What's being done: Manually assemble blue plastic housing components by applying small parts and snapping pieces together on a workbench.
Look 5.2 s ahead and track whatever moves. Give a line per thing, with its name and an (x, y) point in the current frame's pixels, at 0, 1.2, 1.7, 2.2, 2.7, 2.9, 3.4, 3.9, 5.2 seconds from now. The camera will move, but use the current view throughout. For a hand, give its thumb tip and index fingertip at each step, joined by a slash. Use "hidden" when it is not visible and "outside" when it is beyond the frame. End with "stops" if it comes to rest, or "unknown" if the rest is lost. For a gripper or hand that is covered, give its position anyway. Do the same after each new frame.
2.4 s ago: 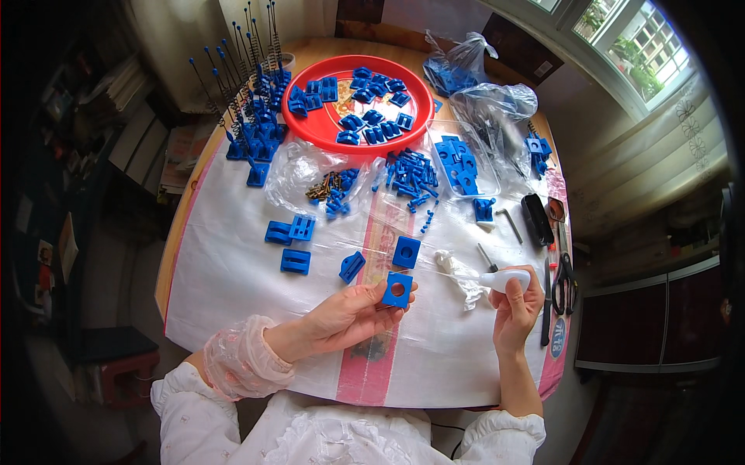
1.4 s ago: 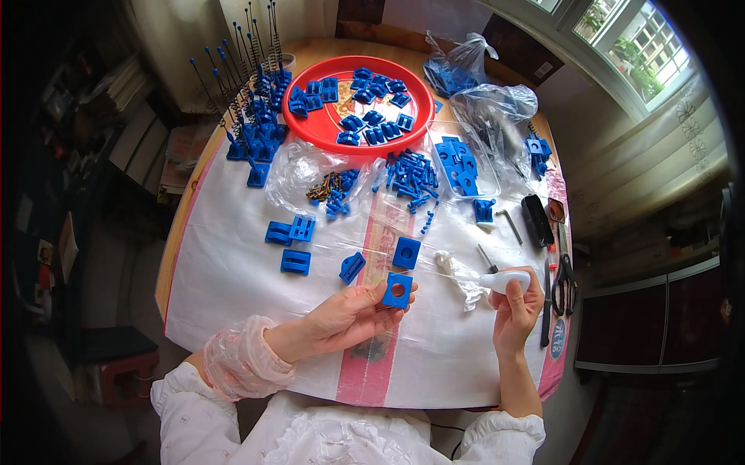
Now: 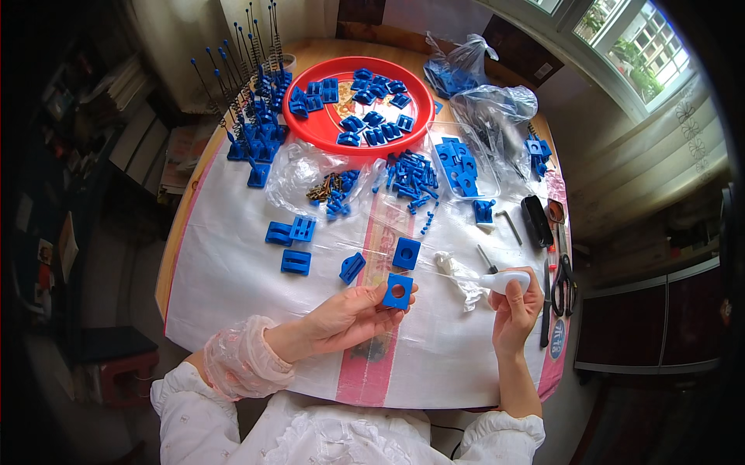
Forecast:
blue square plastic housing with round hole: (397, 292) (395, 285) (394, 283) (394, 283) (394, 283) (394, 283) (394, 283) (394, 284) (389, 274)

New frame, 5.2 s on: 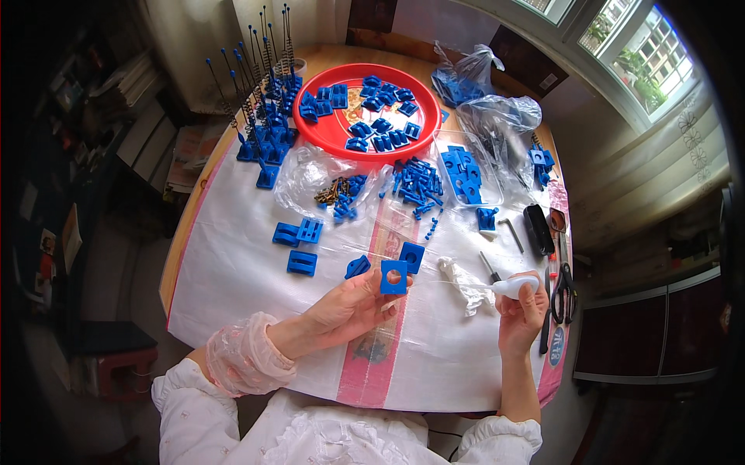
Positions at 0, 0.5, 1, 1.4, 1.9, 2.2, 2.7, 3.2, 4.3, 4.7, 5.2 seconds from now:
small white glue bottle: (516, 286) (513, 286) (513, 287) (513, 287) (514, 288) (504, 291) stops

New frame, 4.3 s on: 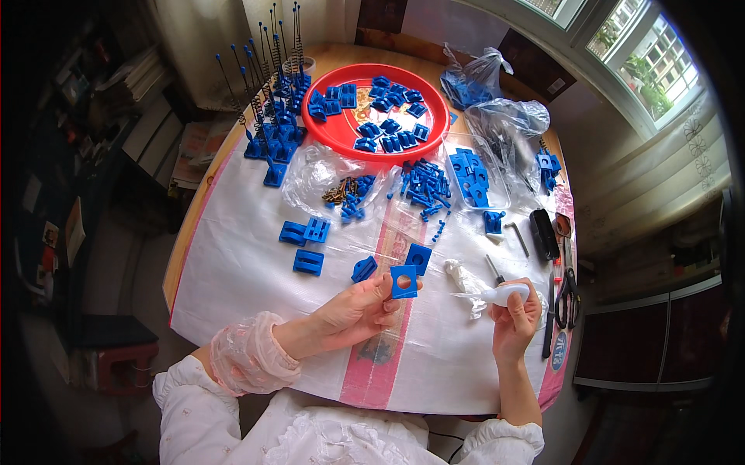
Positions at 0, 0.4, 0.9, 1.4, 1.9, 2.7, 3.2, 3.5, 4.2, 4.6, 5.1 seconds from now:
small white glue bottle: (505, 294) (505, 294) (505, 294) (505, 294) (505, 293) (506, 294) (506, 294) (506, 294) (521, 283) (522, 280) (538, 273)
right hand: (518, 288)/(505, 291) (518, 288)/(506, 291) (516, 288)/(505, 291) (518, 288)/(506, 291) (518, 288)/(505, 291) (518, 288)/(506, 291) (519, 288)/(506, 290) (518, 288)/(506, 290) (537, 282)/(521, 283) (539, 277)/(524, 278) (542, 276)/(545, 266)

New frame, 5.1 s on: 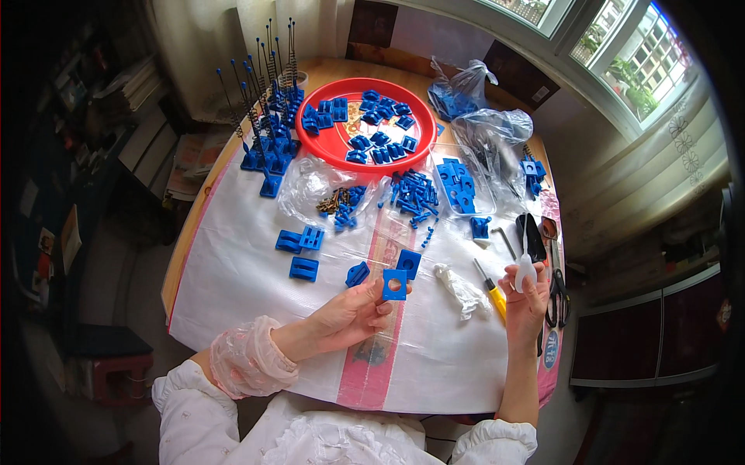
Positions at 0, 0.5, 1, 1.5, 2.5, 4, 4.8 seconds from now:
small white glue bottle: (525, 273) (517, 277) (490, 286) (489, 286) (491, 286) (511, 250) (511, 250)
right hand: (528, 275)/(531, 266) (520, 277)/(518, 268) (491, 287)/(487, 281) (488, 287)/(485, 282) (493, 286)/(489, 280) (509, 256)/(528, 241) (380, 308)/(394, 260)

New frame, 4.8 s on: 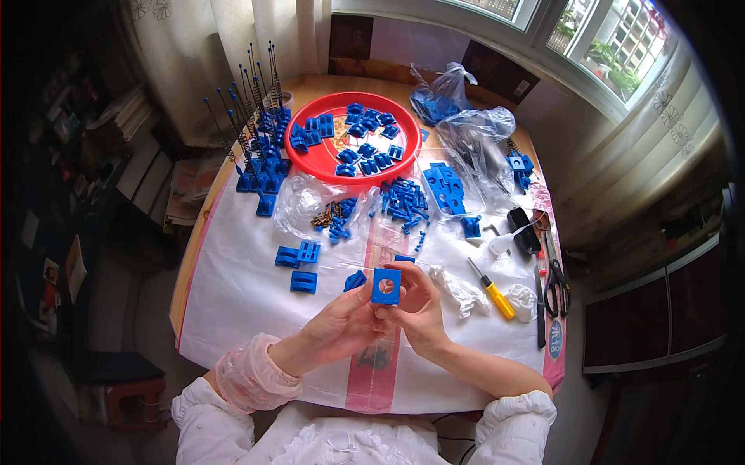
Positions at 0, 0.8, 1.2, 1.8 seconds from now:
blue square plastic housing with round hole: (387, 287) (386, 287) (389, 288) (415, 273)
left hand: (367, 279)/(397, 286) (366, 278)/(392, 286) (368, 278)/(392, 288) (378, 291)/(367, 278)
right hand: (377, 312)/(386, 265) (379, 312)/(388, 267) (380, 314)/(390, 270) (398, 295)/(419, 252)

